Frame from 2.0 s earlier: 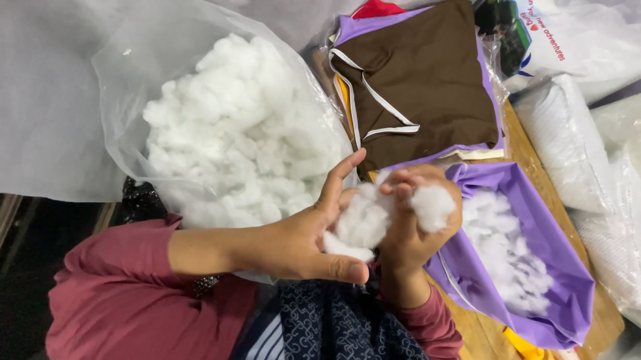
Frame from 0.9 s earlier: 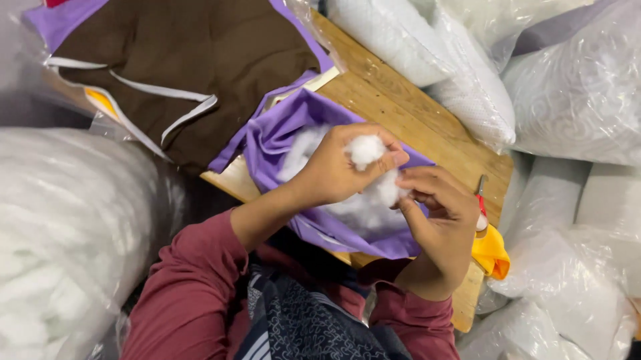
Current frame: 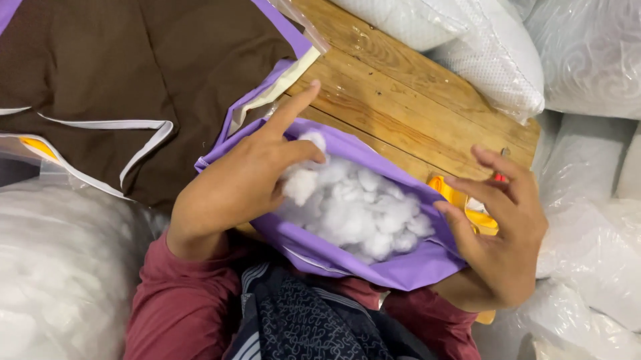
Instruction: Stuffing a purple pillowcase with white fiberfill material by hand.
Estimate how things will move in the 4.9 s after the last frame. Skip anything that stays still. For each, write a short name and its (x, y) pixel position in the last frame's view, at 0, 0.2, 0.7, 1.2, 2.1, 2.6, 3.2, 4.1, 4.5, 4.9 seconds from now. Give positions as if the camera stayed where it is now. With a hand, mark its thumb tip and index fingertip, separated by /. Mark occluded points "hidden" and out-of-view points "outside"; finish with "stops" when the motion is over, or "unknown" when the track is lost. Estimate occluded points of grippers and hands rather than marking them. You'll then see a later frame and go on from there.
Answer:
purple pillowcase: (346, 208) (353, 189) (396, 139) (396, 139) (396, 139) (396, 139) (396, 139) (396, 139) (396, 139) (372, 144)
handful of white fiberfill: (303, 175) (314, 131) (387, 76) (390, 134) (406, 127) (354, 94) (401, 122) (375, 137) (340, 132) hidden
left hand: (272, 173)/(316, 166) (274, 133)/(293, 135) (408, 79)/(418, 37) (394, 153)/(408, 121) (410, 146)/(434, 112) (386, 74)/(397, 59) (431, 153)/(440, 97) (375, 145)/(386, 133) (335, 144)/(363, 138) (292, 141)/(294, 146)
right hand: (438, 202)/(443, 183) (446, 168)/(439, 160) (511, 115)/(529, 108) (426, 152)/(425, 148) (414, 157)/(456, 107) (420, 168)/(420, 170) (420, 145)/(421, 143) (377, 176)/(404, 125) (405, 146)/(406, 149) (399, 188)/(397, 168)

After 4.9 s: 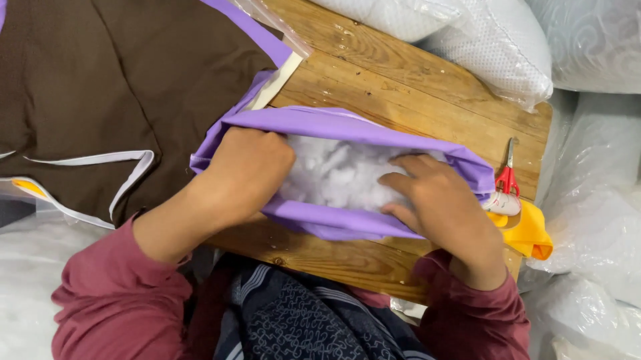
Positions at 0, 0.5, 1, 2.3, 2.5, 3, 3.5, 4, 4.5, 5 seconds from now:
purple pillowcase: (343, 172) (347, 177) (346, 187) (339, 186) (339, 203) (345, 192) (340, 182) stops
left hand: (271, 163)/(273, 168) (336, 219)/(336, 174) (323, 206)/(340, 198) (294, 198)/(291, 174) (302, 222)/(309, 201) (326, 195)/(337, 171) (290, 182)/(292, 159) (292, 278)/(277, 277) outside outside
right hand: (386, 204)/(382, 183) (366, 215)/(353, 190) (382, 231)/(373, 205) (378, 251)/(374, 217) (360, 242)/(353, 223) (348, 253)/(338, 222) (367, 221)/(361, 179) (288, 300)/(276, 287) outside outside

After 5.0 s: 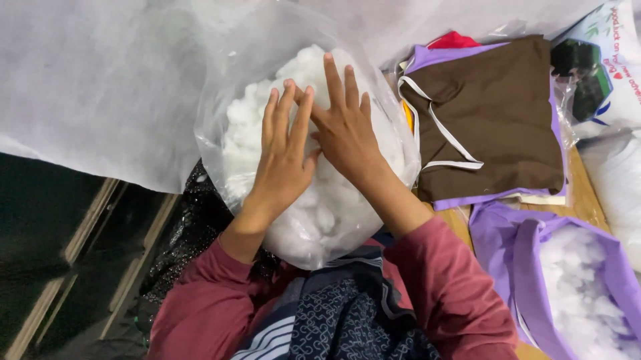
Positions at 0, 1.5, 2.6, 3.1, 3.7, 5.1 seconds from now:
handful of white fiberfill: hidden (492, 268) (640, 293) (611, 309) (589, 291) (585, 265)
left hand: (312, 146)/(310, 93) outside/(432, 210) outside (603, 305)/outside (578, 275)/(593, 278) (600, 245)/outside
right hand: (322, 130)/(291, 82) (503, 312)/(492, 257) outside (592, 311)/(603, 302) outside/(633, 343) (580, 289)/(569, 292)

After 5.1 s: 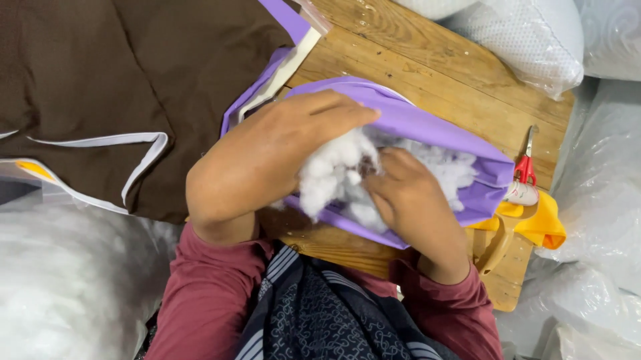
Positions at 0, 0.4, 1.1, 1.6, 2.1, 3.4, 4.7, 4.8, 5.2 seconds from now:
purple pillowcase: (386, 165) (386, 165) (386, 165) (386, 165) (386, 165) (386, 165) (372, 150) (373, 132) (378, 157)
handful of white fiberfill: (335, 168) (358, 163) (311, 170) (334, 183) (277, 122) (296, 131) (377, 168) (360, 131) (352, 128)
left hand: (314, 145)/(376, 116) (383, 156)/(415, 63) (269, 166)/(311, 132) (288, 161)/(311, 166) (247, 119)/(271, 59) (252, 118)/(267, 126) (367, 128)/(375, 127) (339, 95)/(346, 84) (310, 114)/(361, 85)
right hand: (366, 182)/(366, 189) (383, 196)/(427, 152) (450, 197)/(448, 199) (388, 189)/(381, 194) (327, 184)/(323, 168) (303, 168)/(323, 162) (389, 154)/(381, 136) (382, 140)/(379, 114) (384, 160)/(386, 135)

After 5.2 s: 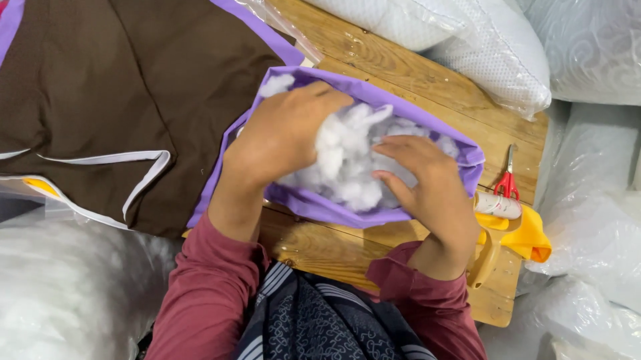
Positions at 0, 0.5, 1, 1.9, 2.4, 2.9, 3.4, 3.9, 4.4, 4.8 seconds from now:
purple pillowcase: (361, 148) (361, 148) (361, 148) (361, 148) (358, 160) (355, 157) (379, 175) (397, 179) stops
handful of white fiberfill: (343, 145) (382, 153) (365, 178) (347, 169) (340, 162) (328, 150) (346, 168) (393, 198) (372, 190) (384, 186)
left hand: (304, 133)/(349, 107) (398, 155)/(412, 102) (340, 166)/(372, 159) (331, 142)/(338, 151) (318, 137)/(321, 142) (289, 132)/(305, 134) (324, 150)/(364, 138) (424, 222)/(462, 120) (382, 202)/(416, 142) (349, 169)/(387, 149)
right hand: (372, 174)/(373, 151) (375, 210)/(430, 157) (452, 191)/(427, 181) (360, 193)/(361, 180) (366, 160)/(376, 132) (458, 160)/(475, 183) (471, 181)/(510, 224) (406, 193)/(406, 177) (408, 199)/(415, 184) (398, 208)/(429, 174)

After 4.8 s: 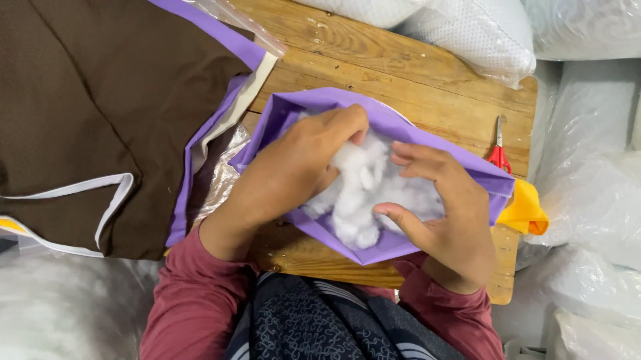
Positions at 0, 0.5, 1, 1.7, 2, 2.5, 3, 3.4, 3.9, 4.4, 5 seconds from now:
purple pillowcase: (373, 175) (373, 175) (373, 175) (368, 182) (381, 193) (358, 212) (355, 259) (357, 231) (376, 246) (365, 234) (367, 195)
left hand: (315, 173)/(349, 149) (323, 168)/(329, 153) (251, 211)/(244, 169) (241, 151)/(241, 154) (169, 125)/(187, 126) (51, 160)/(83, 158) (183, 201)/(179, 171) (315, 239)/(334, 208) (385, 111)/(376, 110) (269, 154)/(324, 79) (280, 183)/(302, 172)
right hand: (371, 209)/(399, 171) (419, 188)/(421, 166) (524, 222)/(516, 211) (493, 186)/(489, 182) (583, 205)/(568, 197) outside/(625, 246) (573, 281)/(580, 255) (401, 274)/(396, 274) outside/(388, 320) (400, 326)/(430, 204) (399, 267)/(420, 172)

